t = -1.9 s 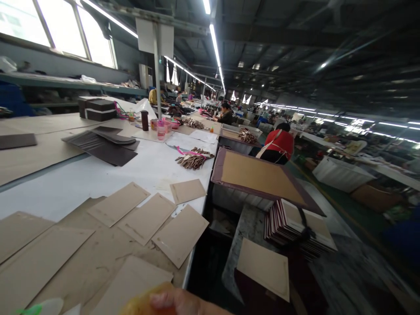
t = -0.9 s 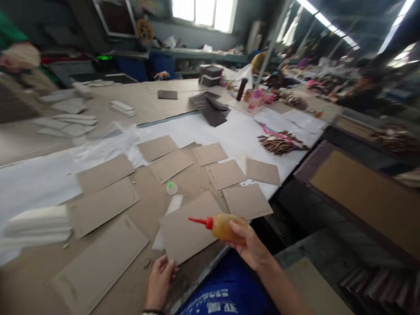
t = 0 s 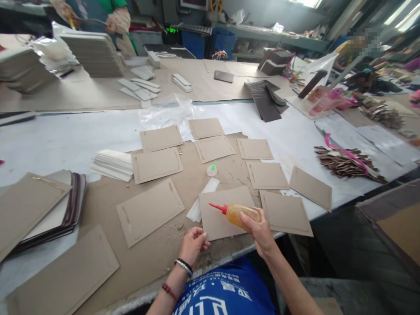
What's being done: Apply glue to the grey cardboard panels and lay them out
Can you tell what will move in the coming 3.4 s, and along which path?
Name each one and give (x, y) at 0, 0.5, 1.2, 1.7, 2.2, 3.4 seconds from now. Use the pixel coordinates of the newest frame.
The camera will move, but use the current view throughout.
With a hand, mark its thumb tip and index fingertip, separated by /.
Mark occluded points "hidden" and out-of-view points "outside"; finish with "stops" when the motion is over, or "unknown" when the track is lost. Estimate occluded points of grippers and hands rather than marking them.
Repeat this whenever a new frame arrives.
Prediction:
glue bottle with red nozzle: (240, 214) (230, 202) (232, 213) (238, 233) (244, 241) (285, 229)
right hand: (241, 214)/(250, 209) (228, 202)/(239, 195) (231, 214)/(242, 205) (237, 233)/(247, 223) (242, 243)/(253, 232) (284, 229)/(298, 227)

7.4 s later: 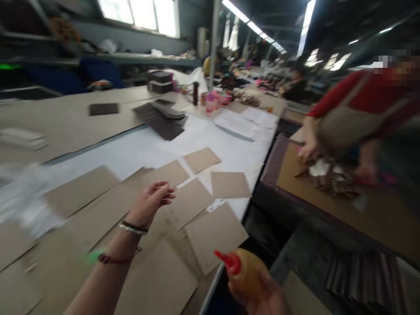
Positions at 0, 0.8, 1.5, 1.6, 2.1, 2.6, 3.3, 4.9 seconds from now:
glue bottle with red nozzle: (245, 273) outside outside outside outside outside outside (211, 289)
grey cardboard panel: (157, 282) (151, 301) (153, 299) (153, 299) (152, 298) (150, 299) (151, 298) (150, 305)
left hand: (168, 187)/(168, 187) outside outside outside outside outside outside outside
right hand: (252, 270)/(236, 265) outside/(137, 303) outside/(126, 311) outside/(127, 312) outside outside outside (205, 292)/(218, 273)

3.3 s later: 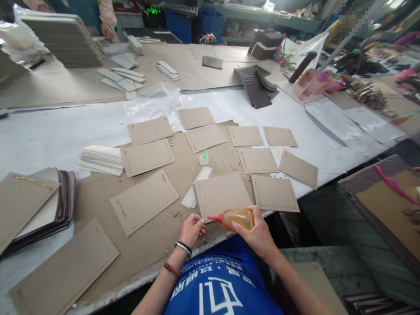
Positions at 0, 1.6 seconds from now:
glue bottle with red nozzle: (236, 220) (280, 209)
right hand: (236, 223)/(244, 211) (278, 207)/(287, 206)

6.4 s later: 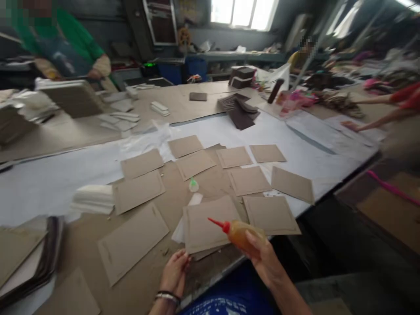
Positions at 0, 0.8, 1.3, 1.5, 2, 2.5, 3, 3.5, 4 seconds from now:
glue bottle with red nozzle: (243, 235) (213, 234) (217, 250) (228, 250) (247, 251) (255, 255) (275, 253) (267, 244) (260, 234)
grey cardboard panel: (211, 224) (204, 225) (206, 225) (206, 225) (208, 226) (209, 226) (203, 230) (167, 221) (197, 236)
left hand: (185, 256)/(184, 253) (186, 255)/(185, 252) (187, 257)/(186, 253) (188, 256)/(186, 253) (189, 255)/(186, 256) (190, 257)/(187, 256) (181, 262)/(181, 259) (144, 268)/(143, 264) (171, 269)/(173, 271)
right hand: (246, 233)/(243, 228) (210, 236)/(222, 223) (215, 254)/(226, 238) (224, 254)/(236, 238) (244, 253)/(256, 241) (252, 255)/(265, 245) (283, 252)/(272, 243) unknown

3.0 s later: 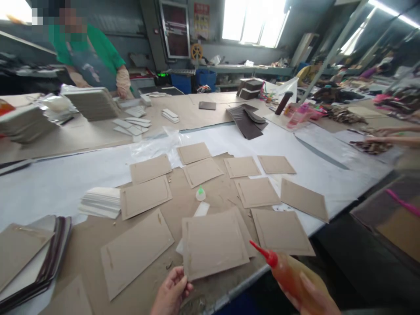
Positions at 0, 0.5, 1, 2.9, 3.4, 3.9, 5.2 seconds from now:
glue bottle with red nozzle: (294, 278) (285, 266) (277, 254) hidden hidden (243, 256) (221, 241)
grey cardboard panel: (214, 242) (182, 229) (210, 248) (134, 216) (83, 195) (90, 195) (90, 195)
left hand: (190, 277)/(190, 272) (154, 279)/(152, 274) (180, 283)/(181, 286) (92, 244)/(91, 250) (66, 197)/(70, 198) (121, 227)/(121, 226) (199, 278)/(196, 282)

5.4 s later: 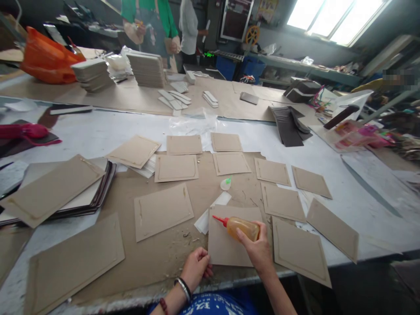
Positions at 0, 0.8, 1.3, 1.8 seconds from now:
glue bottle with red nozzle: (241, 229) (247, 259) (249, 273) (270, 282)
right hand: (240, 229)/(252, 224) (246, 258)/(256, 250) (248, 274)/(260, 264) (269, 282)/(282, 275)

